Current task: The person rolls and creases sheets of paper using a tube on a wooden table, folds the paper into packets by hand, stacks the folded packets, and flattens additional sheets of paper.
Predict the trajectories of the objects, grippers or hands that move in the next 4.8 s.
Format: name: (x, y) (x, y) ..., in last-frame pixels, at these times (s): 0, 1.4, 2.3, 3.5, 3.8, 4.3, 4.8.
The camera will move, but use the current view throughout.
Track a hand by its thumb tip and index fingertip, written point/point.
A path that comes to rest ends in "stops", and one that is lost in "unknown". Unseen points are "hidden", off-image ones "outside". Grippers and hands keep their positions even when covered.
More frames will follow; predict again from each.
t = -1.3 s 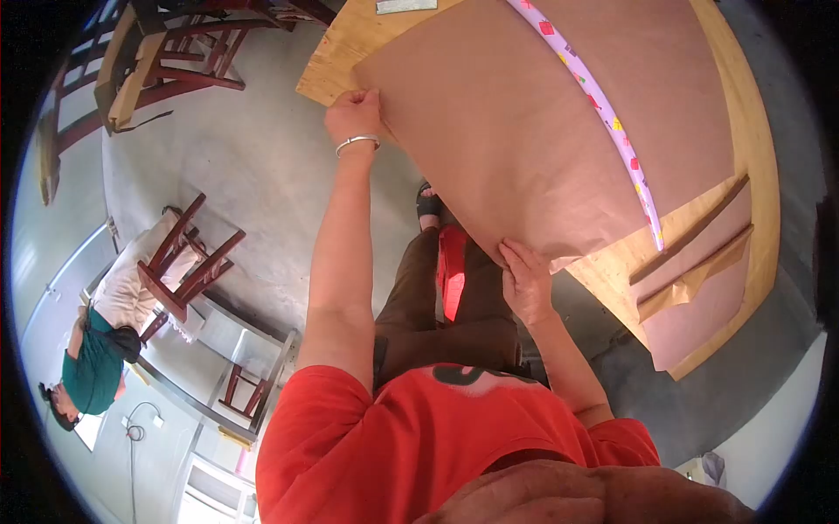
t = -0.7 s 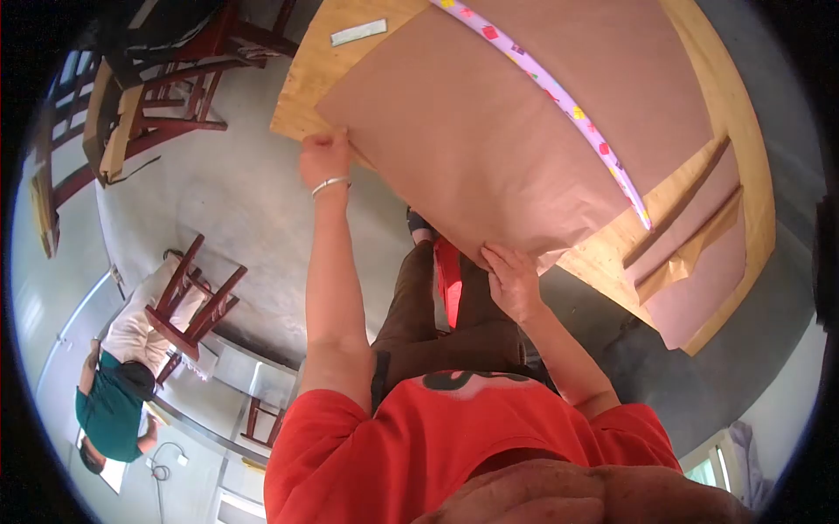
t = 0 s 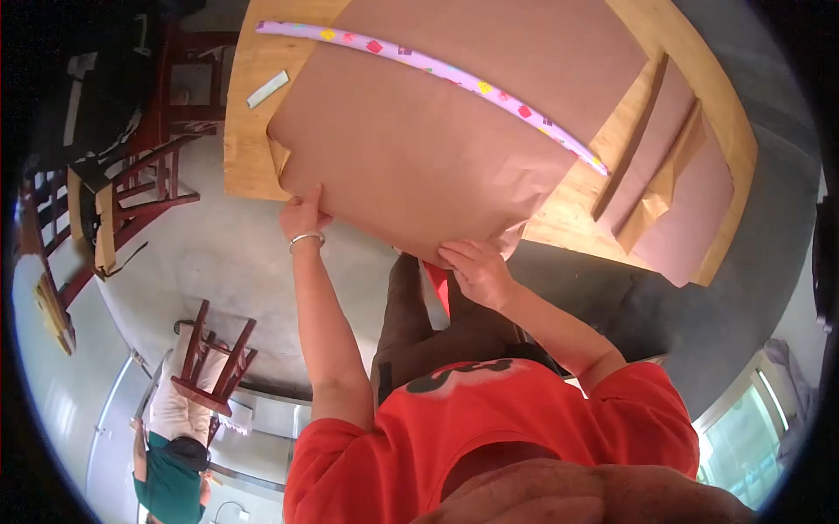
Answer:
large brown and gold paper sheet: (439, 115) (439, 97) (449, 107) (466, 136) (461, 157) (482, 168) (505, 124)
lilac patterned tube: (443, 71) (443, 71) (450, 71) (598, 161) stops
left hand: (320, 179)/(320, 201) (398, 213)/(398, 210) (387, 220)/(389, 216) (388, 223)/(385, 218) (387, 222)/(393, 216) (385, 220)/(388, 216) (328, 154)/(324, 160)
right hand: (457, 265)/(445, 250) (451, 271)/(438, 258) (510, 112)/(519, 84) (527, 217)/(531, 186) (520, 283)/(537, 254) (519, 300)/(523, 298) (537, 310)/(547, 304)

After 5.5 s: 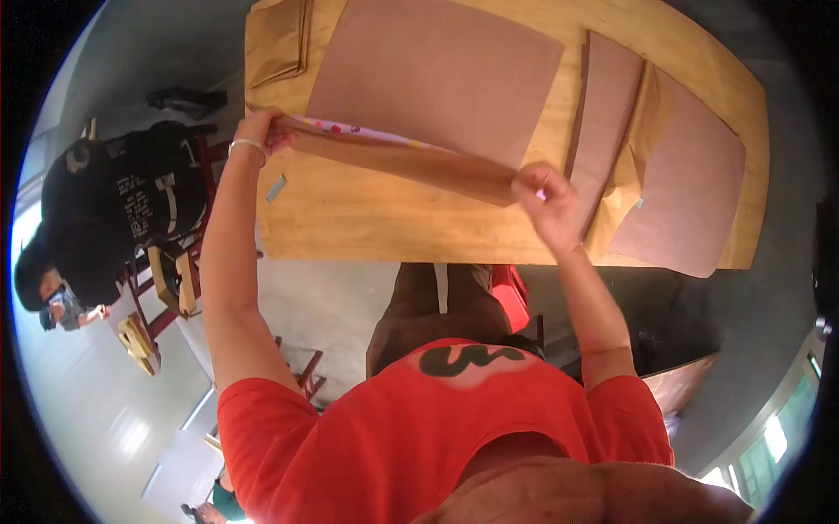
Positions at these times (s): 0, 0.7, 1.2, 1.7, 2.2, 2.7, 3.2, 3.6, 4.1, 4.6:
large brown and gold paper sheet: (426, 105) (433, 68) (439, 68) (434, 65) (430, 62) (427, 63) (423, 65) (422, 62) (426, 74) (422, 63)
left hand: (278, 108)/(284, 117) outside outside/(387, 1) outside/(388, 2) (345, 3)/outside (339, 7)/outside (343, 9)/(338, 6) (340, 3)/(336, 0) (340, 5)/(336, 4) (339, 7)/(330, 10)
right hand: (515, 186)/(520, 182) (545, 36)/(545, 38) (545, 34)/(550, 39) (544, 35)/(550, 39) (543, 32)/(550, 38) (546, 37)/(547, 38) stops

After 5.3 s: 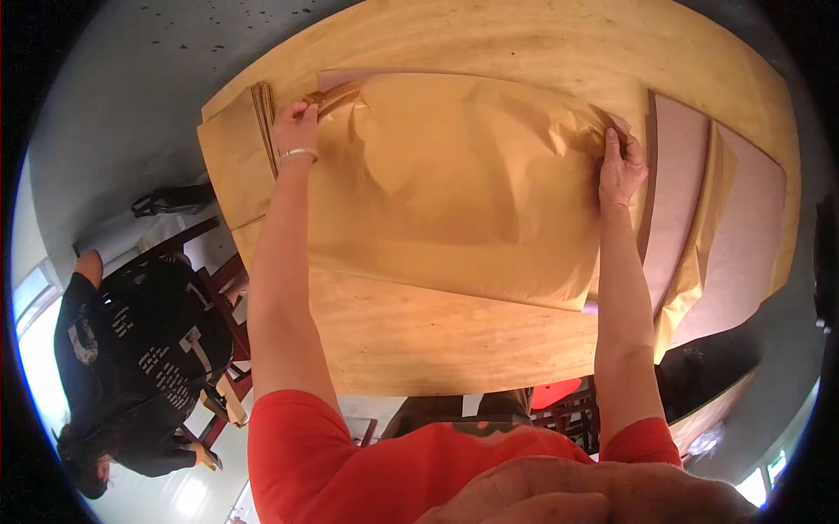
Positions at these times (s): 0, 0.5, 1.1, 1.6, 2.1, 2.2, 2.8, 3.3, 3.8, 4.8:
large brown and gold paper sheet: (459, 186) (453, 184) (449, 182) (451, 185) (456, 179) (456, 179) (464, 181) (495, 186) (499, 186) (502, 184)
left hand: (317, 107)/(308, 113) (299, 102)/(288, 99) (301, 91)/(300, 92) (307, 98)/(307, 99) (318, 87)/(312, 89) (320, 86)/(311, 89) (320, 88)/(313, 89) (322, 85)/(313, 88) (318, 89)/(305, 88) (320, 87)/(313, 87)
right hand: (610, 130)/(613, 127) (614, 130)/(614, 126) (614, 130)/(614, 127) (620, 133)/(618, 130) (617, 133)/(618, 131) (619, 132)/(618, 131) (617, 130)/(617, 123) (619, 134)/(621, 128) (627, 137)/(627, 133) (628, 134)/(626, 140)

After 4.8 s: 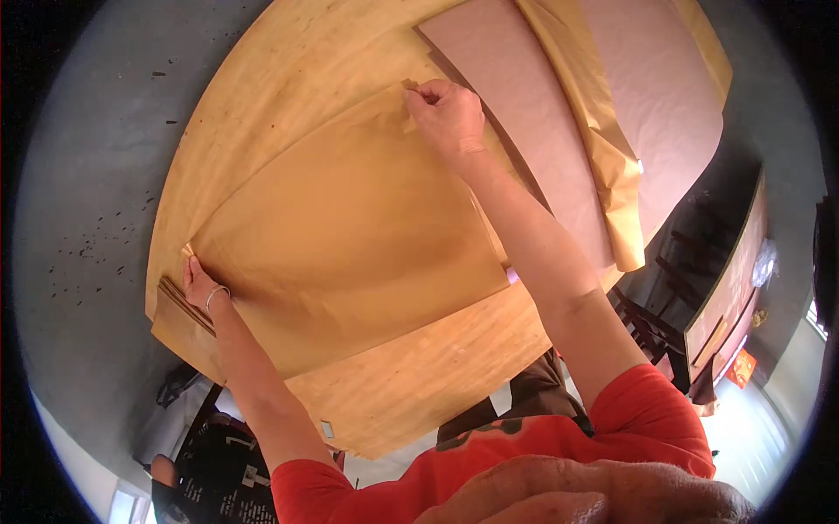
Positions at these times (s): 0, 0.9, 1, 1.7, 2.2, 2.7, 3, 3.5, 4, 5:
large brown and gold paper sheet: (351, 233) (351, 233) (349, 235) (348, 238) (331, 252) (331, 253) (329, 252) (333, 252) (325, 259) (354, 244)
left hand: (192, 257)/(190, 258) (193, 256)/(191, 257) (192, 257)/(191, 259) (192, 253)/(191, 256) (194, 253)/(192, 258) (191, 253)/(193, 256) (190, 256)/(193, 259) (191, 252)/(192, 256) (187, 256)/(184, 256) (237, 216)/(194, 243)
right hand: (409, 98)/(417, 101) (417, 97)/(421, 102) (416, 99)/(421, 104) (416, 96)/(422, 95) (413, 93)/(422, 89) (411, 94)/(422, 89) (413, 95)/(428, 88) (412, 94)/(423, 89) (413, 97)/(426, 84) (413, 95)/(418, 91)

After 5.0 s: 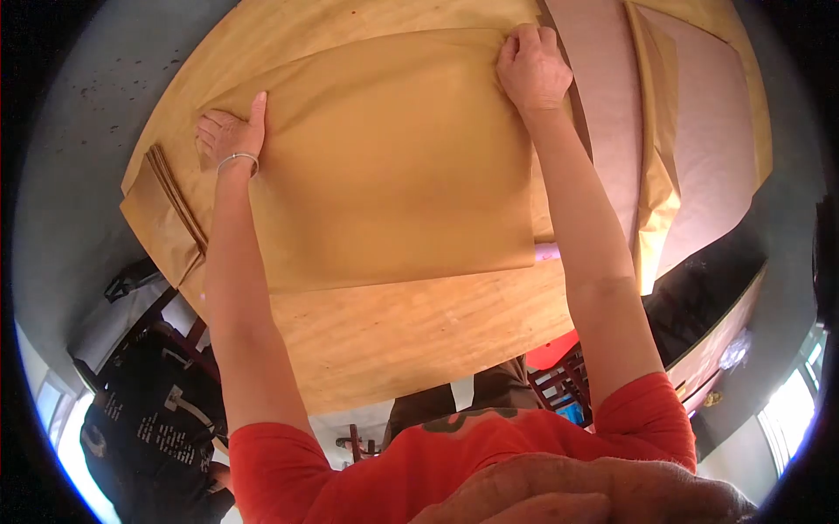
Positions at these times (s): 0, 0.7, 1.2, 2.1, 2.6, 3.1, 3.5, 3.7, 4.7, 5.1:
large brown and gold paper sheet: (387, 164) (398, 192) (391, 186) (382, 194) (374, 193) (367, 191) (397, 175) (394, 176) (394, 168) (391, 161)
lilac patterned tube: (547, 252) (547, 252) (539, 256) (533, 268) (533, 268) (533, 268) (543, 260) (546, 258) (553, 270) (568, 264)
right hand: (513, 41)/(519, 40) (514, 47)/(524, 39) (546, 266)/(545, 243) (520, 283)/(510, 250) unknown

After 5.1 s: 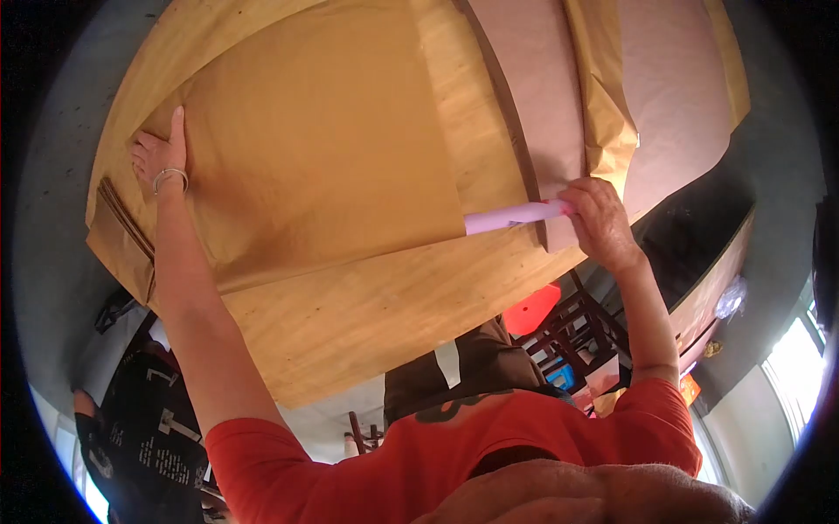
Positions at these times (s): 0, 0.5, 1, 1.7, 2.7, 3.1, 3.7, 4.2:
large brown and gold paper sheet: (315, 144) (321, 148) (296, 144) (304, 153) (297, 140) (299, 146) (303, 156) (283, 162)
lilac patterned tube: (498, 220) (595, 264) (587, 196) (303, 243) (425, 184) (447, 192) (492, 224) (273, 210)
right hand: (573, 213)/(566, 197) (700, 309)/(703, 299) (603, 393)/(611, 386) (355, 326)/(383, 295) (414, 201)/(436, 182) (434, 204)/(460, 183) (475, 229)/(509, 222) (267, 217)/(281, 186)

